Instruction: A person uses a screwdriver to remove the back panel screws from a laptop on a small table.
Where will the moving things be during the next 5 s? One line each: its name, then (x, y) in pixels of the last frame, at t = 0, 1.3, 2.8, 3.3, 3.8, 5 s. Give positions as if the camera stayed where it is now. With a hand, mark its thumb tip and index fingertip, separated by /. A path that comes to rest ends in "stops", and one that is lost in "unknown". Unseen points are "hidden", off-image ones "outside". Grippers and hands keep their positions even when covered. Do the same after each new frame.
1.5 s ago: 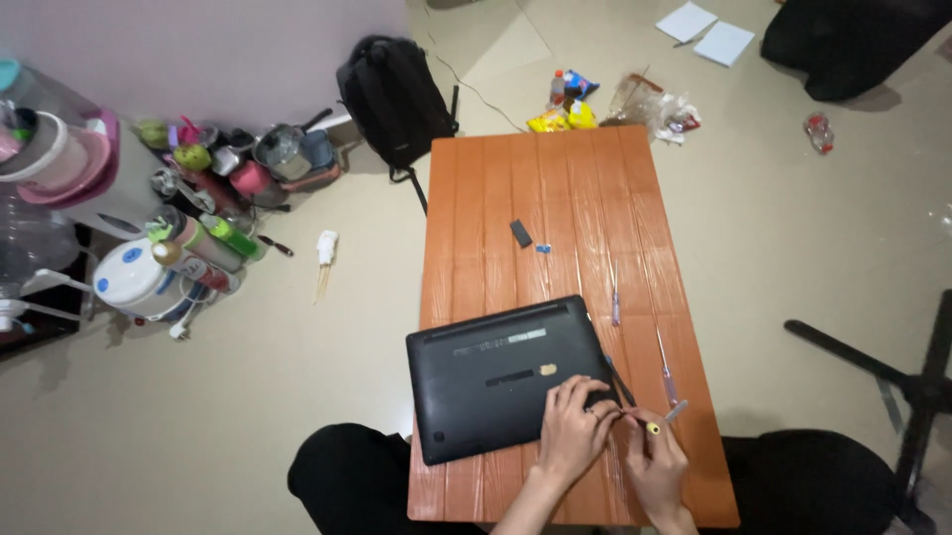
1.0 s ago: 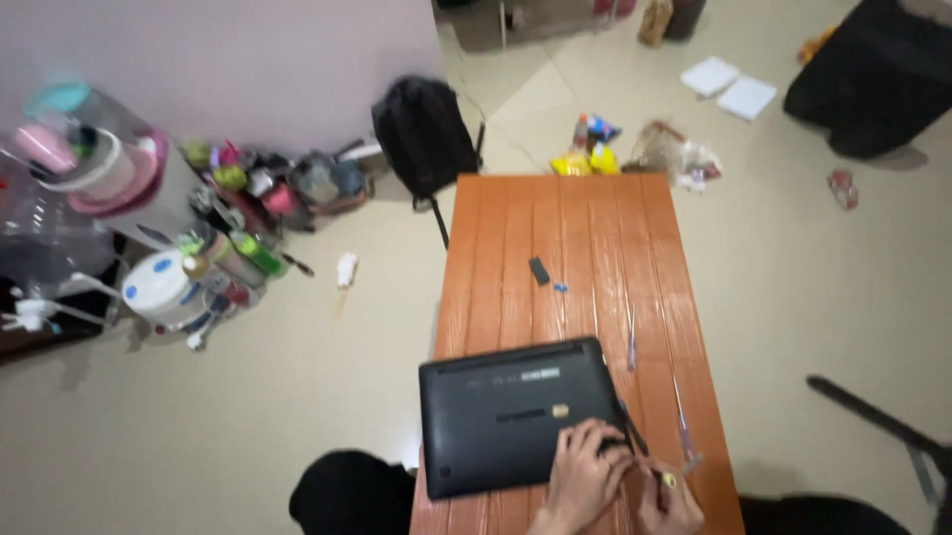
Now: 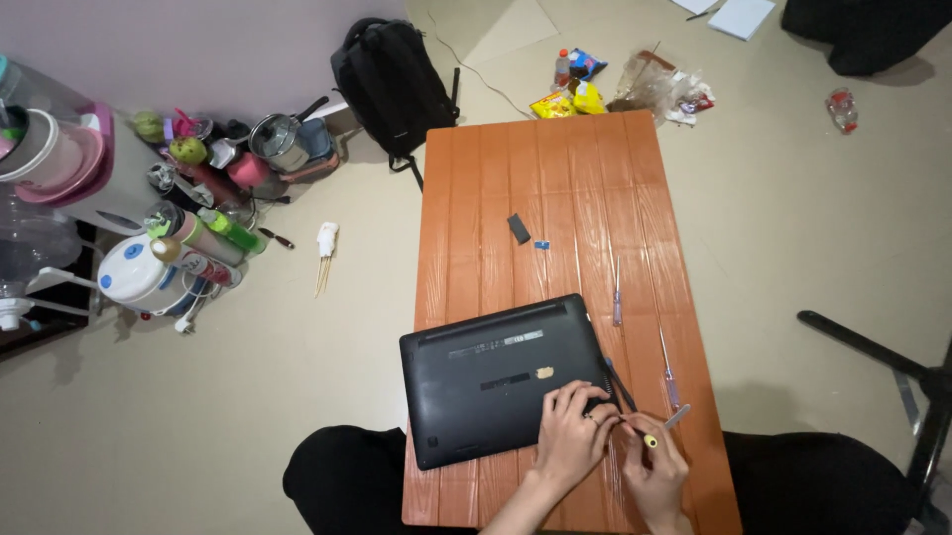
black screwdriver with yellow cap: (640, 434) (670, 439) (675, 435) (666, 442) (667, 434) (650, 409)
left hand: (615, 416)/(611, 414) (592, 424)/(614, 407) (594, 427)/(614, 413) (605, 432)/(618, 421) (622, 433)/(621, 430) (620, 437)/(615, 432)
right hand: (628, 430)/(631, 419) (651, 428)/(650, 431) (649, 436)/(649, 430) (653, 436)/(640, 439) (635, 433)/(647, 440) (629, 418)/(636, 438)

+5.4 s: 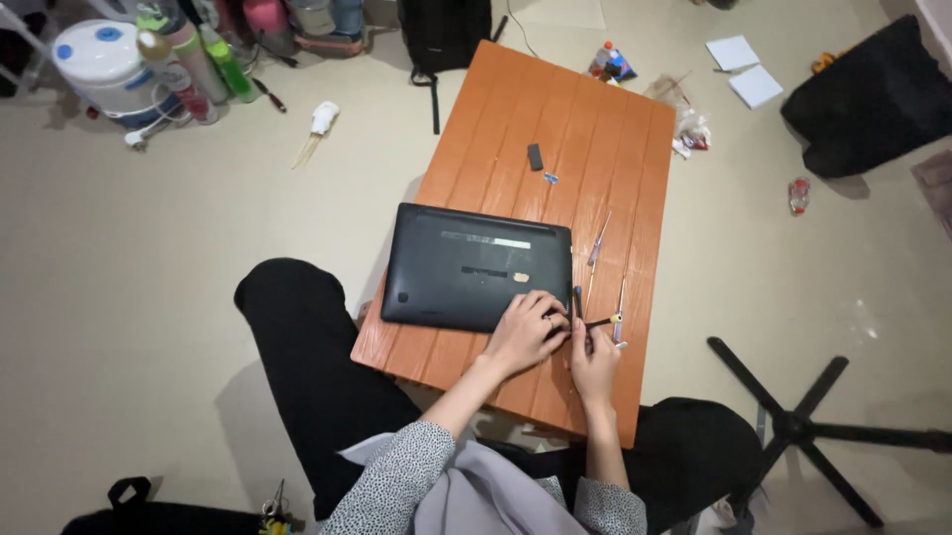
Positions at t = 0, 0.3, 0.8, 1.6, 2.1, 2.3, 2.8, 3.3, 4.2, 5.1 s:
black screwdriver with yellow cap: (601, 322) (603, 325) (589, 310) (593, 311) (592, 311) (592, 311) (619, 344) (620, 335) (628, 343) (608, 325)
left hand: (563, 333)/(559, 329) (566, 337)/(560, 333) (563, 351)/(560, 346) (564, 352)/(559, 347) (560, 351)/(558, 346) (559, 352)/(559, 348) (405, 284)/(384, 264) (547, 345)/(577, 307) (466, 301)/(439, 261) (399, 290)/(377, 285)
right hand: (576, 323)/(576, 339) (582, 327)/(575, 332) (572, 323)/(568, 339) (573, 321)/(568, 335) (573, 320)/(567, 336) (575, 320)/(567, 336) (597, 320)/(595, 320) (606, 315)/(602, 312) (620, 327)/(606, 320) (595, 306)/(588, 299)

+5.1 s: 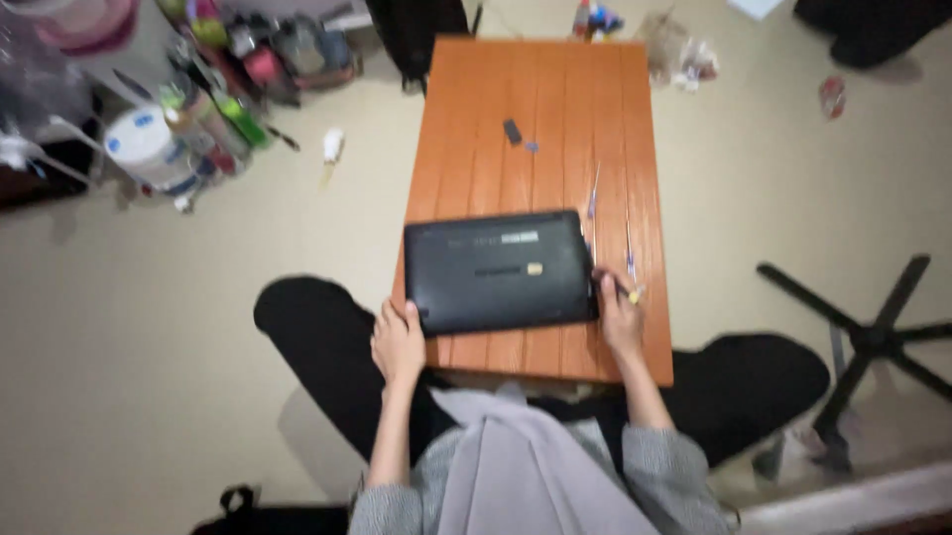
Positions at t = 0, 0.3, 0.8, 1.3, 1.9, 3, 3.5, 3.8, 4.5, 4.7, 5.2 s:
black screwdriver with yellow cap: (622, 290) (649, 300) (634, 303) (623, 304) (616, 305) (617, 298) (618, 302) (619, 307) (608, 310) (602, 307) (613, 307)
left hand: (410, 299)/(391, 298) (408, 302)/(386, 287) (579, 316)/(580, 281) (575, 320)/(580, 283) (574, 320)/(579, 282) (571, 317)/(582, 291) (569, 312)/(575, 285) (569, 313)/(575, 285) (570, 314)/(577, 288) (572, 313)/(580, 297) (578, 313)/(574, 311)
right hand: (604, 274)/(597, 267) (628, 283)/(627, 280) (603, 299)/(607, 298) (596, 300)/(601, 301) (588, 301)/(596, 303) (589, 302)/(594, 304) (590, 304)/(591, 306) (590, 305)/(588, 304) (587, 305)/(585, 306) (589, 307)/(583, 306) (581, 310)/(587, 312)

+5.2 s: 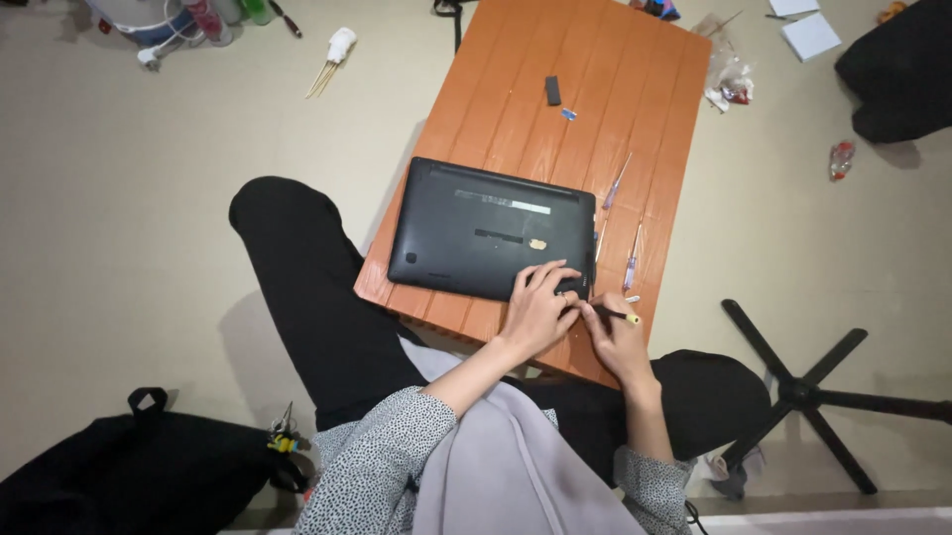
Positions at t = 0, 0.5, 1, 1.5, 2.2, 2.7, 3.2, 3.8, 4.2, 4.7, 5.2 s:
right hand: (583, 308)/(587, 311) (602, 306)/(605, 310) (592, 306)/(597, 308) (592, 312)/(600, 307) (599, 316)/(602, 312) (599, 315)/(600, 312) (604, 315)/(615, 306) (599, 319)/(616, 306) (616, 316)/(624, 304) (610, 320)/(609, 309) (608, 312)/(619, 304)

